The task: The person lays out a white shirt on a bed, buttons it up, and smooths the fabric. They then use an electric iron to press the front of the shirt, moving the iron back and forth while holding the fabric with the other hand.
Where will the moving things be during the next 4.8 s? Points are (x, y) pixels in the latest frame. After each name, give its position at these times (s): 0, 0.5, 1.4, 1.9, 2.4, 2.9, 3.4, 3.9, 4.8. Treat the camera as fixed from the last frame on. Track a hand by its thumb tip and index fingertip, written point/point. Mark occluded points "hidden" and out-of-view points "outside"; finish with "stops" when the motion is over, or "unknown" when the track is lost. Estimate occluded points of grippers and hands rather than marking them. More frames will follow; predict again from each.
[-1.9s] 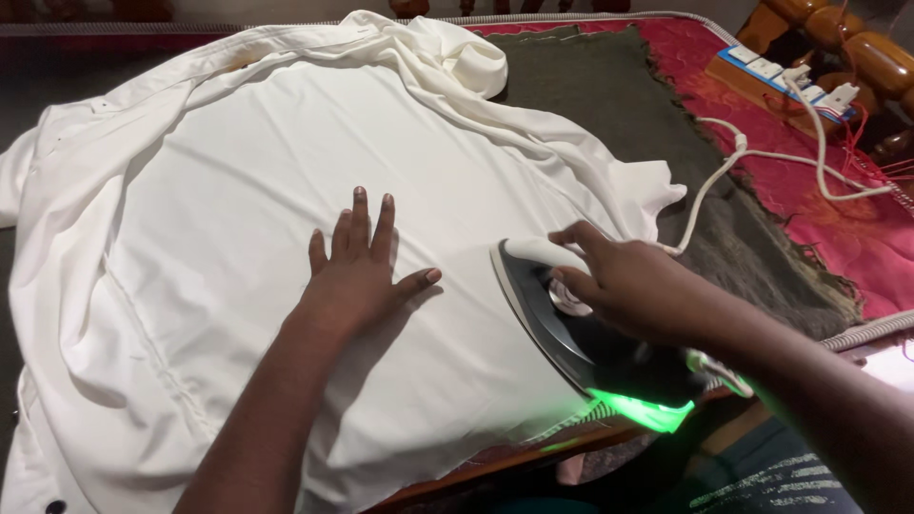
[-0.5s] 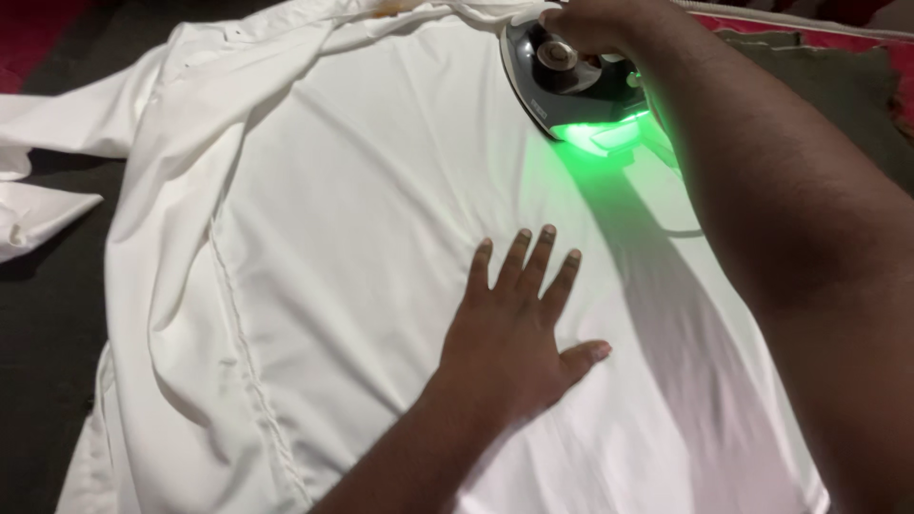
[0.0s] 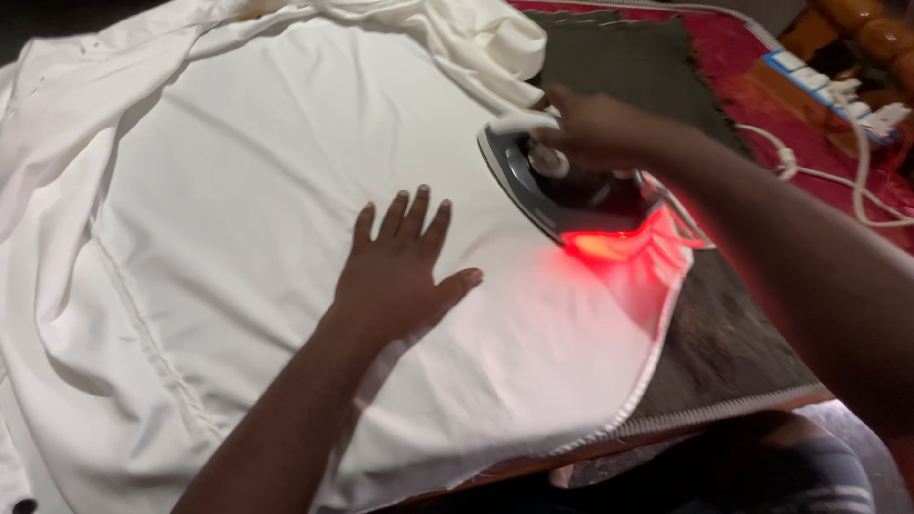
black and white electric iron: (568, 186) (667, 285) (622, 264) (595, 251) (582, 220) (509, 139) (443, 77) (440, 76) (417, 72)
left hand: (475, 279)/(441, 202) (476, 273)/(442, 202) (462, 159)/(439, 127) (434, 56)/(414, 26) (412, 27)/(410, 24) (352, 56)/(343, 33) (302, 61)/(298, 37) (301, 59)/(302, 33) (292, 57)/(296, 31)
right hand: (536, 137)/(544, 106) (633, 232)/(639, 198) (588, 217)/(587, 180) (586, 224)/(588, 198) (550, 174)/(555, 152) (474, 86)/(485, 71) (411, 25)/(420, 9) (405, 25)/(416, 9) (383, 24)/(389, 6)

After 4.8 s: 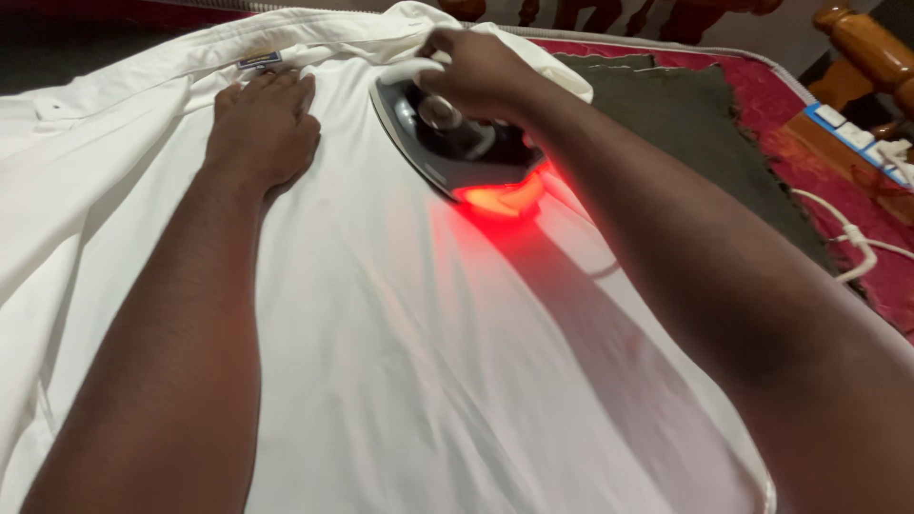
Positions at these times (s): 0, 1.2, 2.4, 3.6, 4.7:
black and white electric iron: (457, 138) (430, 144) (403, 160) (416, 241) (538, 368)
left hand: (305, 117)/(310, 85) (288, 127)/(292, 106) (249, 85)/(269, 68) (254, 79)/(295, 100) (365, 340)/(313, 294)
right hand: (421, 84)/(426, 61) (390, 94)/(387, 72) (354, 106)/(351, 83) (359, 184)/(350, 151) (474, 324)/(442, 266)

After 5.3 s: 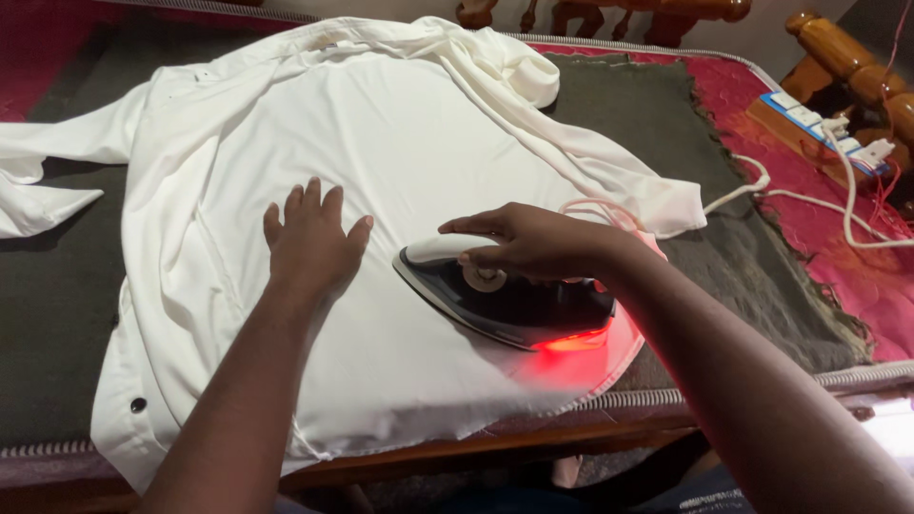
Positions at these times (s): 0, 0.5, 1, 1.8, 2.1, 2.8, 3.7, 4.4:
black and white electric iron: (507, 293) (550, 365) (532, 347) (468, 203) (465, 204) (561, 377) (438, 187) (469, 259)
right hand: (465, 263)/(440, 231) (506, 343)/(473, 295) (493, 311)/(482, 264) (435, 153)/(442, 134) (428, 155)/(438, 134) (518, 334)/(511, 283) (398, 140)/(404, 120) (425, 206)/(431, 182)

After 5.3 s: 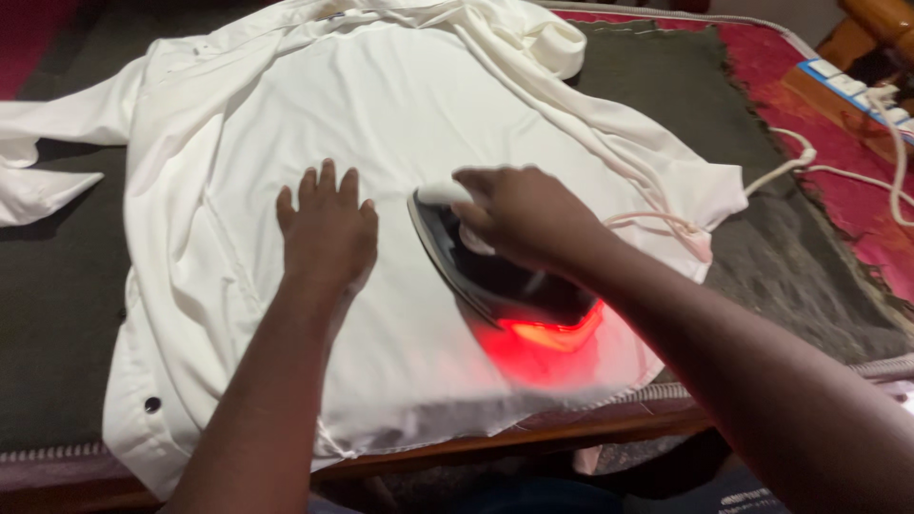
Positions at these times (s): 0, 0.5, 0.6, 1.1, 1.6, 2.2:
black and white electric iron: (503, 267) (433, 173) (434, 173) (525, 303) (574, 365) (454, 187)
right hand: (456, 209)/(458, 179) (391, 117)/(400, 94) (392, 118)/(400, 97) (477, 245)/(474, 209) (528, 314)/(523, 260) (409, 133)/(412, 111)

